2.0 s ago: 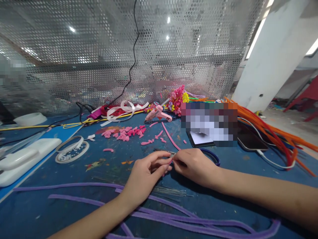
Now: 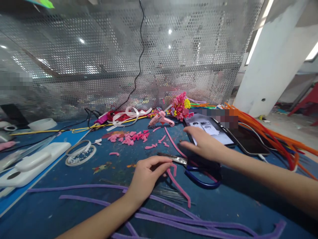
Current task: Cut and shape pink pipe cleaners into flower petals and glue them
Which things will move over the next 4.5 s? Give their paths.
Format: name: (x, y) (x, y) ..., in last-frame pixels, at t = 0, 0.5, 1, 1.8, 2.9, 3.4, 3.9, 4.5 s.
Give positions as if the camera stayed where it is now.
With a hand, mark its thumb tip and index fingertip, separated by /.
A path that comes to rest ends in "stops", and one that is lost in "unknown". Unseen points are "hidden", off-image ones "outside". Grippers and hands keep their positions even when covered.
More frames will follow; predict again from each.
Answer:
short pink pipe cleaner: (175, 182) (174, 186) (169, 162) (171, 161) (172, 162) (173, 170) (175, 179) (177, 177)
left hand: (171, 164)/(173, 163) (173, 168)/(174, 169) (164, 158)/(164, 156) (169, 164)/(175, 161) (168, 168)/(167, 176) (173, 165)/(169, 174) (173, 166)/(171, 163) (173, 173)/(174, 165)
right hand: (184, 143)/(183, 135) (183, 116)/(183, 116) (170, 151)/(171, 150) (172, 161)/(171, 164) (170, 167)/(174, 168) (178, 181)/(174, 182) (172, 169)/(173, 169) (170, 169)/(172, 174)

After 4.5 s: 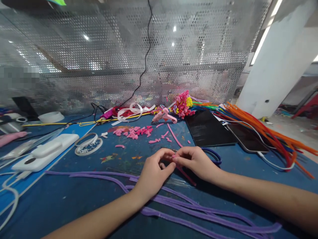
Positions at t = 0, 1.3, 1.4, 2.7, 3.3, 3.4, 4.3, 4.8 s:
short pink pipe cleaner: (179, 167) (179, 167) (179, 167) (177, 160) (177, 156) (177, 157) (175, 165) (179, 158)
left hand: (175, 163)/(176, 156) (176, 160)/(175, 160) (177, 160)/(176, 159) (177, 156)/(177, 159) (175, 154)/(173, 160) (175, 154)/(173, 160) (175, 165)/(173, 164) (175, 153)/(176, 157)
right hand: (173, 159)/(175, 165) (176, 161)/(177, 163) (175, 163)/(178, 163) (177, 157)/(178, 157) (177, 156)/(176, 156) (177, 156)/(176, 157) (178, 163)/(175, 165) (178, 153)/(178, 156)

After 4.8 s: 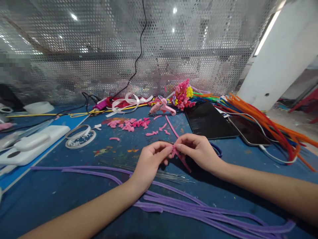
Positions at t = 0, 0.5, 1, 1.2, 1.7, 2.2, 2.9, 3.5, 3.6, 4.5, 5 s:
short pink pipe cleaner: (177, 153) (171, 149) (170, 150) (171, 149) (172, 150) (174, 156) (177, 151) (172, 147) (172, 149) (173, 156) (173, 168)
left hand: (173, 147)/(174, 151) (168, 145)/(167, 149) (169, 146)/(166, 144) (171, 150)/(165, 145) (173, 154)/(170, 150) (175, 155)/(162, 149) (178, 158)/(169, 151) (171, 156)/(169, 154) (173, 160)/(171, 159) (171, 160)/(169, 167) (171, 170)/(168, 168)
right hand: (176, 147)/(176, 150) (176, 150)/(170, 146) (172, 159)/(171, 162) (172, 155)/(178, 163) (171, 156)/(175, 161) (176, 154)/(172, 156) (185, 139)/(181, 140) (176, 153)/(180, 158) (176, 155)/(179, 160) (173, 158)/(172, 156) (173, 169)/(177, 171)

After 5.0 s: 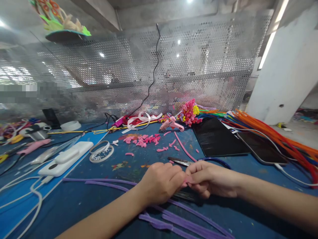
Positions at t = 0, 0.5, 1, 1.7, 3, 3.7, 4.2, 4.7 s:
short pink pipe cleaner: (186, 183) (184, 174) (188, 181) (186, 160) (183, 156) (141, 139) hidden hidden
long pink pipe cleaner: (188, 154) (188, 154) (188, 154) (188, 154) (188, 154) (188, 154) (188, 154) (200, 159)
blue-handled scissors: (201, 161) (201, 161) (201, 161) (203, 168) (208, 185) (227, 160) (233, 167) (233, 167)
left hand: (185, 183)/(181, 182) (184, 174)/(181, 180) (184, 183)/(182, 185) (185, 164)/(188, 170) (181, 164)/(185, 172) (146, 132)/(147, 142) (154, 144)/(153, 147) (169, 158)/(171, 149)
right hand: (186, 182)/(190, 186) (193, 179)/(195, 186) (191, 180)/(195, 180) (209, 171)/(206, 161) (197, 196)/(207, 190) (215, 162)/(231, 169) (195, 147)/(200, 148) (175, 136)/(175, 136)

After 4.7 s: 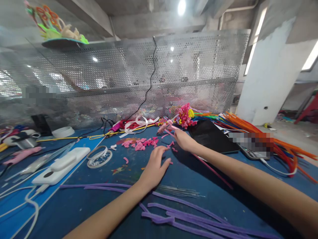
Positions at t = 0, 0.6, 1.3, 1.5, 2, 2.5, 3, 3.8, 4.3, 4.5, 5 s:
long pink pipe cleaner: (198, 157) (181, 153) (184, 160) (182, 161) (182, 157) (188, 169) (185, 154) (185, 157) (186, 154) (185, 159) (187, 161)
left hand: (170, 158)/(170, 150) (170, 152)/(180, 154) (181, 163)/(182, 159) (179, 163)/(177, 159) (180, 163)/(181, 156) (184, 169)/(181, 160) (177, 158)/(175, 153) (175, 165)/(180, 159) (180, 162)/(181, 164) (180, 164)/(179, 168) (179, 166)/(179, 171)
right hand: (174, 138)/(174, 138) (185, 156)/(182, 158) (183, 162)/(184, 164) (182, 163)/(183, 164) (185, 159)/(185, 163) (183, 165)/(184, 166) (181, 164)/(182, 160) (182, 160)/(184, 176) (183, 160)/(180, 161) (182, 161)/(181, 164) (185, 165)/(183, 166)

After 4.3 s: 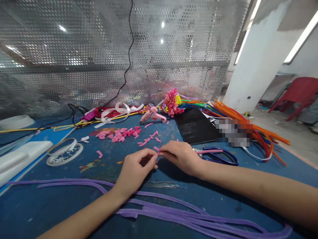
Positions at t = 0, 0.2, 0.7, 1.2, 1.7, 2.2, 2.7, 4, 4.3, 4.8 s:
long pink pipe cleaner: (160, 152) (159, 157) (161, 160) (161, 155) (161, 151) (159, 155) (160, 156) (163, 168) (173, 175) (174, 174)
left hand: (158, 158)/(159, 159) (157, 160)/(157, 164) (157, 162)/(157, 167) (156, 159)/(158, 163) (158, 159)/(157, 165) (156, 157)/(155, 163) (157, 155)/(157, 160) (159, 162)/(154, 160) (160, 161)/(156, 160) (159, 164)/(155, 159)
right hand: (162, 155)/(159, 155) (161, 156)/(160, 158) (164, 160)/(162, 161) (160, 156)/(163, 160) (160, 154)/(165, 149) (162, 156)/(158, 154) (158, 157)/(161, 163) (157, 163)/(162, 162) (158, 158)/(162, 163) (157, 160)/(163, 165)

